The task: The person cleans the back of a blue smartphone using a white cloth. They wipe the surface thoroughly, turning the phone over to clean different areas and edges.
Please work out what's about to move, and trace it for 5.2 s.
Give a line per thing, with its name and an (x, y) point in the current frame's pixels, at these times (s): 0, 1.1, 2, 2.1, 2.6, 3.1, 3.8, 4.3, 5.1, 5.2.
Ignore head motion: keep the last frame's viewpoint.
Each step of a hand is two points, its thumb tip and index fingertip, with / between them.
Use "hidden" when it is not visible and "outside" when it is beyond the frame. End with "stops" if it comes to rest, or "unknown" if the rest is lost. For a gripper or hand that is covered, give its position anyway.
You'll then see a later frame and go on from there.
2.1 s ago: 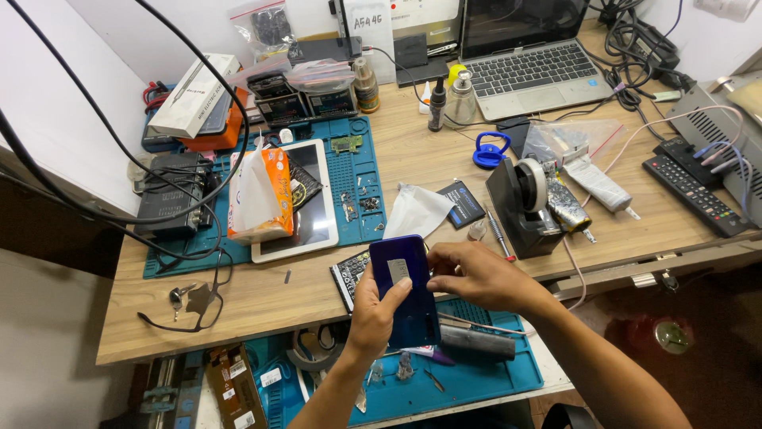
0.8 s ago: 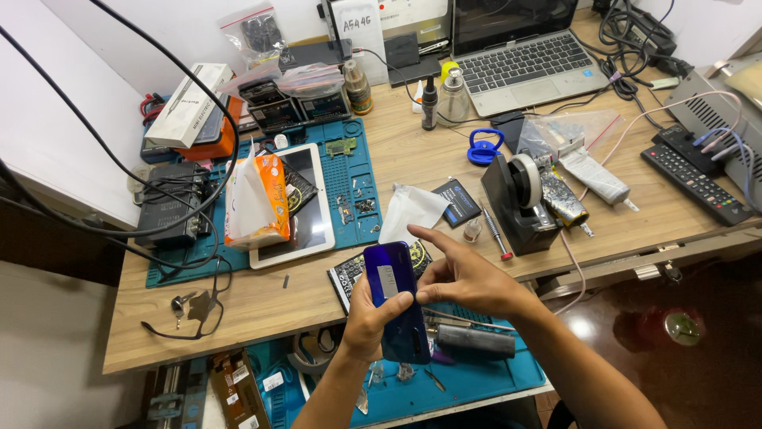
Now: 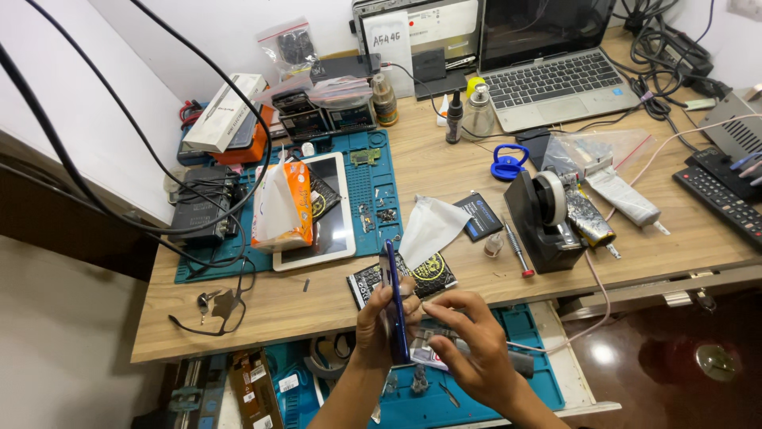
blue smartphone: (395, 303) (402, 311) (424, 316) (423, 324) (417, 297) (426, 295) (434, 292) (438, 290) (419, 294) (407, 288)
strip of clear tape: hidden hidden hidden hidden hidden (571, 232) (568, 221) (571, 243) (444, 281) (430, 274)
left hand: (390, 288)/(397, 282) (402, 296)/(406, 290) (411, 311)/(426, 286) (440, 326)/(445, 283) (425, 286)/(426, 267) (437, 285)/(429, 264) (443, 278)/(435, 260) (450, 277)/(438, 256) (434, 284)/(411, 259) (424, 276)/(401, 252)
right hand: (435, 339)/(426, 306) (437, 342)/(405, 295) (455, 281)/(460, 226) (445, 272)/(450, 227) (519, 290)/(513, 260) (579, 243)/(586, 235) (571, 228)/(569, 234) (579, 252)/(579, 262) (441, 287)/(457, 243) (428, 279)/(445, 233)

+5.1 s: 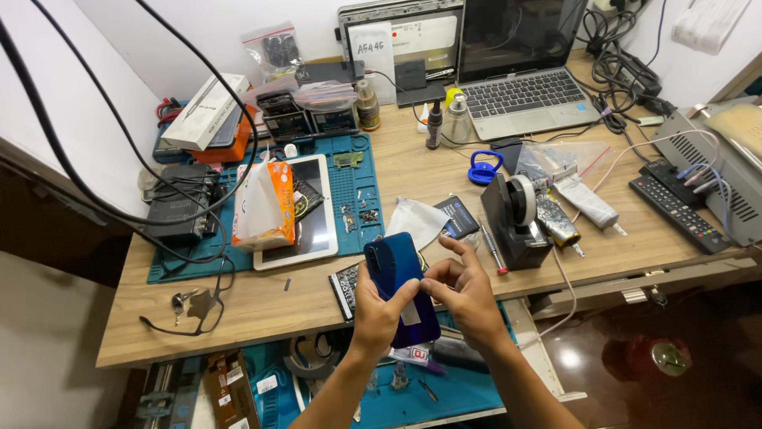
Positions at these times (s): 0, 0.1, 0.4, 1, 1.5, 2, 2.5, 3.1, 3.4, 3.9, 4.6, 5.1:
blue smartphone: (401, 290) (390, 284) (376, 286) (378, 295) (383, 297) (386, 297) (384, 296) (378, 296) (379, 297) (384, 305) (374, 291) (380, 290)
strip of clear tape: (425, 278) (412, 271) (400, 275) (399, 285) (403, 293) (403, 292) (401, 292) (401, 291) (401, 293) hidden hidden hidden
left hand: (416, 279)/(395, 256) (407, 271)/(384, 248) (394, 277)/(370, 257) (390, 288)/(385, 271) (400, 288)/(386, 261) (397, 287)/(386, 264) (394, 288)/(385, 263) (400, 290)/(376, 260) (396, 293)/(377, 259) (394, 299)/(390, 261) (379, 280)/(374, 261) (384, 281)/(373, 257)
right hand: (422, 282)/(438, 241) (410, 276)/(427, 232) (398, 277)/(413, 236) (406, 284)/(399, 280) (412, 291)/(392, 248) (413, 292)/(408, 262) (403, 291)/(403, 286) (401, 291)/(396, 285) (401, 294)/(400, 287) (403, 303)/(394, 262) (406, 315)/(402, 279) (431, 297)/(394, 282)

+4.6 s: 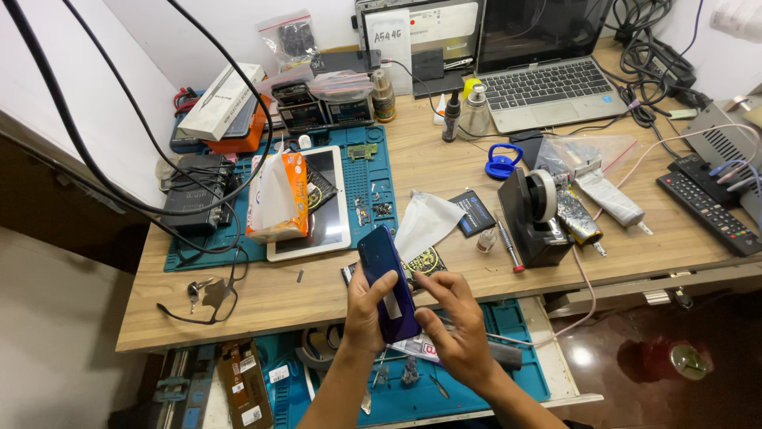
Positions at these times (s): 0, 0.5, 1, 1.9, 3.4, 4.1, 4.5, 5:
blue smartphone: (388, 285) (394, 284) (401, 275) (407, 258) (390, 256) (382, 252) stops
strip of clear tape: hidden hidden hidden (556, 231) (557, 251) (459, 276) (404, 289) (404, 288)
left hand: (394, 274)/(389, 254) (399, 275)/(388, 250) (390, 267)/(377, 244) (403, 269)/(407, 255) (391, 274)/(395, 251) (385, 264)/(374, 232) (380, 266)/(362, 230) (383, 266)/(361, 227)
right hand: (421, 310)/(417, 273) (447, 293)/(408, 277) (430, 303)/(430, 277) (555, 241)/(574, 232) (565, 263)/(560, 261) (422, 296)/(413, 227) (410, 290)/(397, 263) (411, 286)/(411, 265)

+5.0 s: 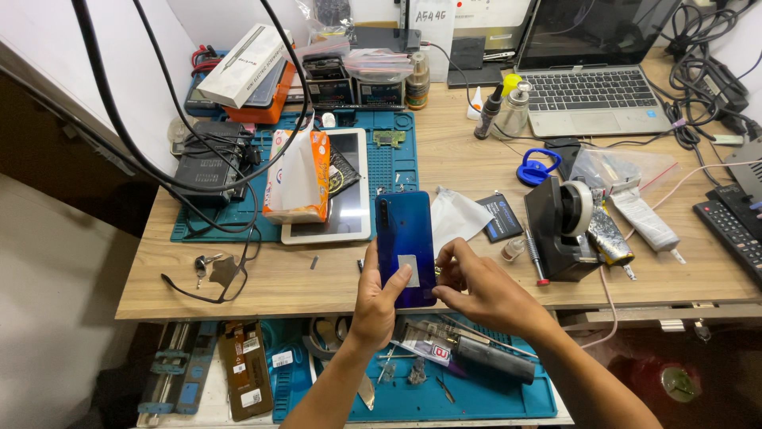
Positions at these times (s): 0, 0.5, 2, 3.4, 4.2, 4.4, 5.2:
blue smartphone: (406, 250) (400, 252) (399, 249) (421, 257) (444, 298) (447, 290) (439, 276)
strip of clear tape: hidden hidden hidden hidden (588, 239) (581, 238) (584, 255)
left hand: (412, 269)/(391, 224) (420, 286)/(383, 224) (405, 274)/(403, 246) (345, 289)/(393, 255) (444, 276)/(445, 256) (428, 262)/(439, 248) (417, 257)/(423, 241)
right hand: (436, 291)/(439, 270) (427, 294)/(421, 283) (439, 304)/(442, 278) (472, 279)/(465, 262) (594, 248)/(590, 246) (587, 244)/(581, 248) (588, 268)/(584, 273)

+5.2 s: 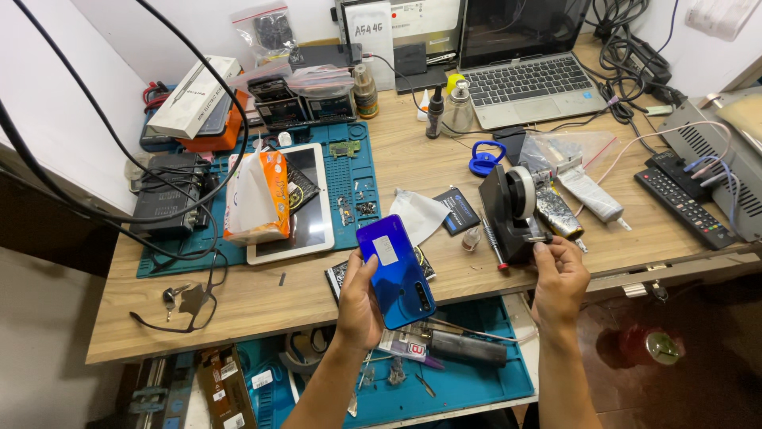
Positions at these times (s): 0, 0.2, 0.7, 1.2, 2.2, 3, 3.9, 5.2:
blue smartphone: (395, 272) (394, 272) (393, 298) (387, 298) (401, 304) (399, 312) (382, 319) (384, 330)
strip of clear tape: (535, 234) (542, 244) (475, 267) (459, 263) (430, 256) (412, 273) (405, 279) (403, 285)
left hand: (371, 257)/(378, 241) (384, 260)/(379, 243) (394, 274)/(402, 256) (389, 272)/(398, 251) (413, 286)/(393, 243) (410, 284)/(391, 254) (397, 284)/(379, 266) (396, 289)/(386, 272)
right hand: (539, 245)/(537, 251) (543, 251)/(540, 257) (477, 274)/(475, 267) (451, 262)/(450, 213) (431, 260)/(429, 238) (410, 276)/(419, 273) (404, 282)/(402, 280) (405, 286)/(401, 284)

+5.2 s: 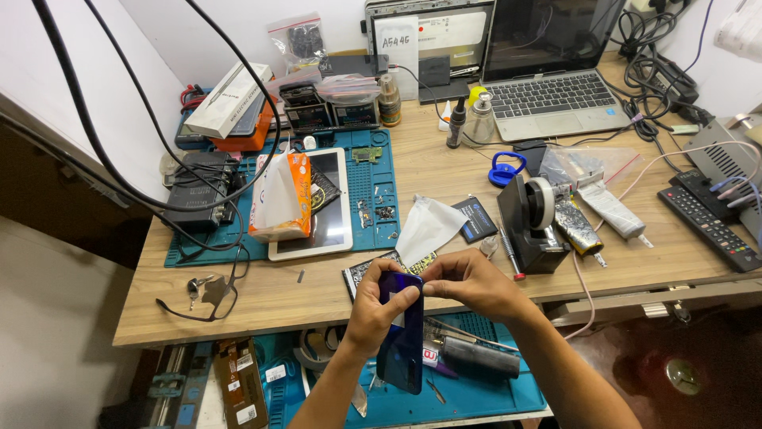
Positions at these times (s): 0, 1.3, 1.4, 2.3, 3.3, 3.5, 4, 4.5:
blue smartphone: (400, 331) (401, 327) (403, 328) (417, 272) (427, 309) (424, 304) (420, 302) (418, 314)
strip of clear tape: hidden hidden hidden hidden (548, 231) (556, 233) (552, 244) (560, 260)
left hand: (414, 292)/(404, 275) (400, 268)/(399, 274) (401, 268)/(402, 271) (334, 260)/(367, 257) (428, 292)/(421, 263) (423, 288)/(417, 264) (416, 286)/(392, 245) (414, 284)/(403, 258)
right hand: (422, 290)/(419, 288) (420, 307)/(417, 264) (419, 312)/(409, 267) (472, 290)/(470, 259) (551, 237)/(550, 239) (563, 237)/(562, 243) (558, 255)/(557, 264) (560, 268)/(562, 259)

